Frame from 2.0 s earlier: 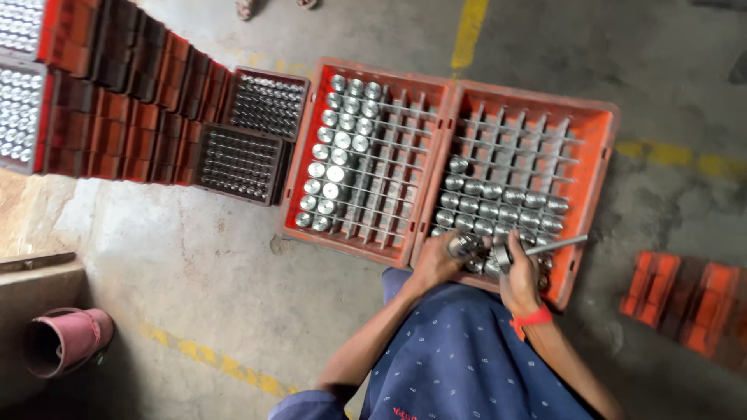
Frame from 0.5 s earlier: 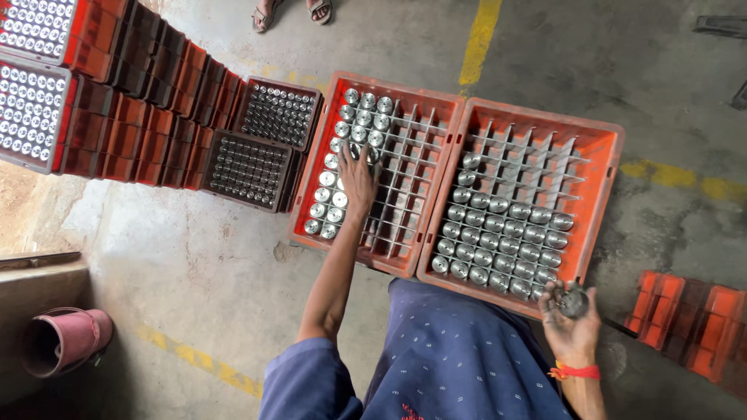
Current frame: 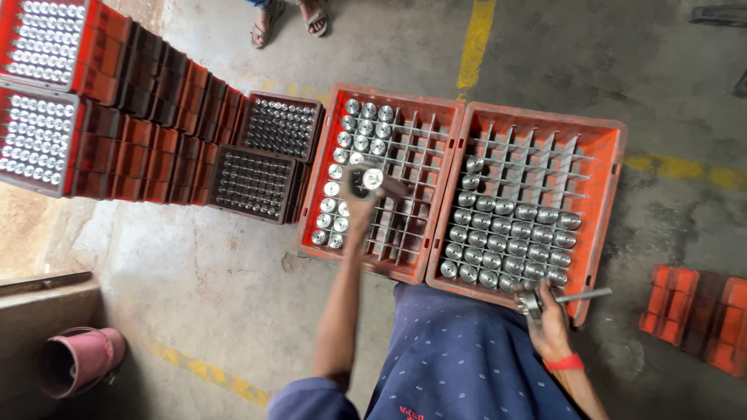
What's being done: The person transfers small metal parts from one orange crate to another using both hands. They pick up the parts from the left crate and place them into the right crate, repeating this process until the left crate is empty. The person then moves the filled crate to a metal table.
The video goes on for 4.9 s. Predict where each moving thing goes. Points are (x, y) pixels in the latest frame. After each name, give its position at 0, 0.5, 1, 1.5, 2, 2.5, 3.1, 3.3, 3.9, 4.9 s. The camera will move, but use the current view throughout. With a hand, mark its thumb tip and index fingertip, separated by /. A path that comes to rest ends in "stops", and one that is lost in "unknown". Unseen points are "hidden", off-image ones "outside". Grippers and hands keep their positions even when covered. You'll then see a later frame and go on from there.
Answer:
metal pin gauge with long handle: (549, 300) (541, 268) (598, 269) (582, 292) (561, 299) (545, 271) (565, 274) (600, 282) (583, 308) (543, 260)
shiny metal cylinder: (371, 180) (504, 278) (491, 221) (476, 146) stops
shiny metal cylinder: (378, 147) (378, 147) (378, 147) (378, 147) (379, 147) (466, 240) (506, 277) (482, 181) (483, 128) (483, 128)
shiny metal cylinder: (382, 129) (382, 129) (382, 129) (382, 129) (382, 129) (382, 129) (382, 129) (382, 129) (382, 129) (488, 272)
left hand: (386, 184)/(373, 169) (505, 295)/(503, 267) (502, 229)/(488, 205) (461, 153)/(471, 137) (391, 148)/(369, 136) (477, 251)/(476, 236) (515, 297)/(504, 267) (494, 189)/(479, 160) (412, 146)/(407, 132) (493, 285)/(488, 264)
right hand: (544, 281)/(533, 282) (534, 248)/(522, 256) (598, 247)/(585, 250) (584, 270)/(573, 268) (559, 280)/(547, 284) (541, 251)/(522, 252) (570, 257)/(542, 255) (608, 260)/(579, 254) (607, 289)/(584, 287) (539, 243)/(525, 245)

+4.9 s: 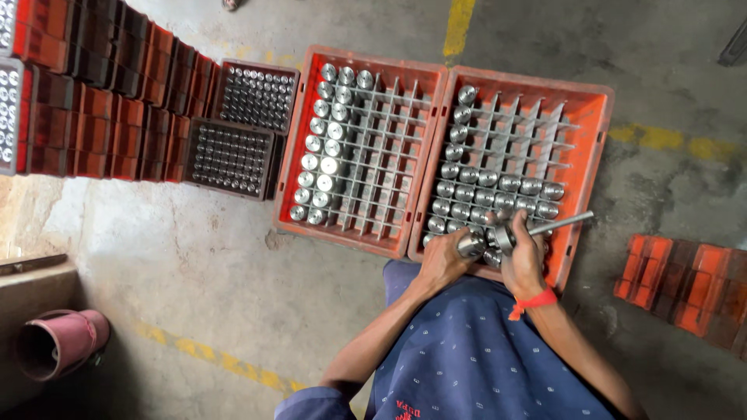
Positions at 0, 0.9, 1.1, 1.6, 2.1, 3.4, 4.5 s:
metal pin gauge with long handle: (525, 232) (573, 258) (571, 268) (559, 294) (534, 262) (551, 260) (513, 246)
shiny metal cylinder: (470, 245) (470, 158) stops
shiny metal cylinder: (365, 79) (365, 79) (365, 79) (369, 79) (411, 170) (494, 161) (494, 161)
shiny metal cylinder: (324, 183) (324, 183) (324, 183) (324, 183) (324, 183) (324, 183) (445, 236)
left hand: (476, 258)/(471, 237) (457, 167)/(479, 144) (446, 162)/(458, 146) (381, 88)/(363, 64) (437, 178)/(437, 176) (460, 195)/(470, 177) (460, 241)/(457, 226)
right hand: (522, 215)/(508, 217) (580, 239)/(560, 236) (578, 248)/(559, 244) (568, 274)/(550, 269) (535, 242)/(523, 242) (554, 239)/(545, 238) (513, 228)/(500, 230)

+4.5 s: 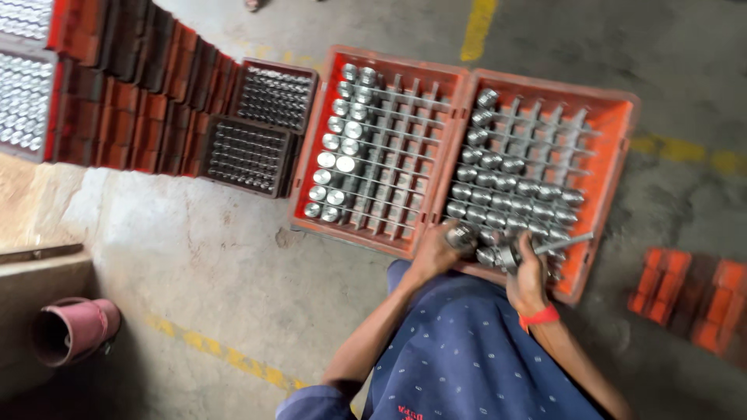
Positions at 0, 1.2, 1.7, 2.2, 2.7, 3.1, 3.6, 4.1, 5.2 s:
metal pin gauge with long handle: (528, 252) (578, 274) (554, 260) (530, 254) (549, 263) (616, 268) (591, 285) (549, 264) (560, 259)
shiny metal cylinder: (460, 238) (534, 169) stops
shiny metal cylinder: (335, 197) (335, 197) (339, 197) (414, 197) (520, 270) (545, 183) (555, 173) stops
shiny metal cylinder: (330, 213) (330, 213) (330, 213) (330, 213) (330, 213) (330, 213) (330, 213) (332, 212) (535, 268)
left hand: (474, 245)/(471, 230) (475, 208)/(484, 187) (349, 201)/(333, 190) (436, 209)/(431, 210) (522, 291)/(513, 265) (519, 199)/(541, 166) (416, 205)/(417, 188) (345, 214)/(324, 214) (532, 292)/(528, 269)
right hand: (529, 233)/(515, 235) (584, 255)/(566, 253) (556, 238)/(544, 241) (531, 235)/(518, 236) (545, 244)/(524, 247) (629, 249)/(607, 245) (602, 262)/(584, 259) (552, 245)/(539, 245) (557, 241)/(537, 241)

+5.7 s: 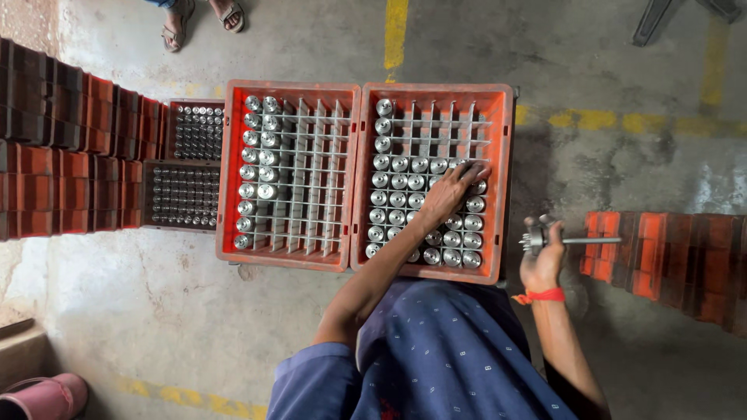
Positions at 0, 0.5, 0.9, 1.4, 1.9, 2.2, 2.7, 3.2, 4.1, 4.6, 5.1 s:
metal pin gauge with long handle: (556, 241) (534, 254) (496, 237) (474, 243) (476, 247) (485, 241) (546, 227) (525, 248) (461, 248) (465, 244) (542, 236)
shiny metal cylinder: (244, 224) (244, 224) (251, 225) (298, 218) (443, 260) (454, 258) (418, 186) (403, 145) stops
shiny metal cylinder: (242, 241) (242, 241) (242, 241) (242, 241) (242, 241) (242, 241) (242, 241) (242, 241) (261, 227) (437, 258) (419, 176)
left hand: (461, 186)/(485, 155) (313, 218)/(306, 199) (257, 216)/(250, 206) (331, 207)/(325, 209) (454, 275)/(448, 255) (464, 277)/(459, 257) (428, 197)/(414, 174) (357, 190)/(360, 177) (278, 225)/(255, 212) (449, 275)/(443, 255) (429, 181)/(415, 158)
right hand: (563, 221)/(548, 218) (538, 229)/(521, 230) (494, 215)/(484, 218) (469, 225)/(458, 228) (468, 226)/(452, 234) (477, 223)/(462, 232) (550, 201)/(538, 201) (531, 224)/(520, 225) (449, 234)/(440, 235) (446, 229)/(444, 224) (533, 217)/(533, 210)

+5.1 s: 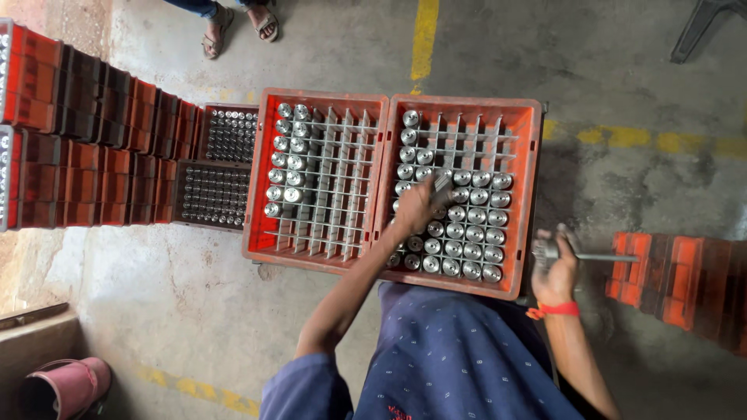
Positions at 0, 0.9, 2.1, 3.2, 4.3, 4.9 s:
metal pin gauge with long handle: (566, 254) (509, 258) (504, 251) (508, 260) (491, 253) (569, 247)
shiny metal cylinder: (441, 187) (428, 139) stops
shiny metal cylinder: (272, 209) (272, 209) (465, 266) (431, 121) stops
shiny metal cylinder: (292, 195) (292, 195) (292, 195) (296, 194) (461, 270) (447, 190)
left hand: (451, 192)/(438, 169) (291, 213)/(274, 197) (474, 287)/(466, 264) (311, 195)/(295, 182) (471, 290)/(464, 265) (453, 202)/(443, 173)
right hand: (557, 234)/(558, 227) (510, 238)/(494, 245) (490, 236)/(489, 230) (505, 240)/(491, 249) (472, 242)/(469, 235) (560, 225)/(560, 219)

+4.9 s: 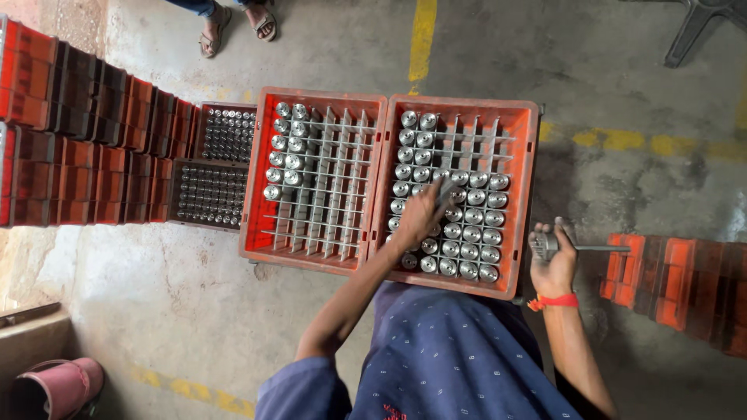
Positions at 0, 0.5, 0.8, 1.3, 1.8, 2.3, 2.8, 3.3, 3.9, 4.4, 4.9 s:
metal pin gauge with long handle: (565, 247) (535, 269) (507, 265) (476, 261) (486, 258) (564, 254) (539, 270) (513, 267) (480, 245) (498, 248) (557, 258)
shiny metal cylinder: (445, 190) (443, 159) stops
shiny metal cylinder: (272, 191) (272, 191) (272, 191) (313, 211) (457, 268) (454, 202) (463, 160) stops
shiny metal cylinder: (292, 177) (292, 177) (292, 177) (292, 177) (292, 177) (292, 177) (292, 177) (299, 177) (416, 247) (465, 268) (478, 163)
left hand: (451, 203)/(440, 173) (377, 196)/(376, 180) (290, 196)/(272, 185) (324, 208)/(327, 210) (466, 286)/(462, 263) (462, 212)/(451, 189) (424, 179)/(423, 166) (316, 179)/(300, 169) (429, 254)/(420, 240) (475, 287)/(468, 261) (469, 178)/(489, 148)
right hand: (555, 225)/(556, 220) (563, 254)/(544, 254) (508, 243)/(494, 252) (467, 247)/(460, 247) (477, 238)/(473, 239) (569, 233)/(553, 230) (539, 250)/(524, 247) (511, 247)/(502, 244) (475, 229)/(466, 229) (491, 232)/(480, 234) (559, 236)/(545, 233)

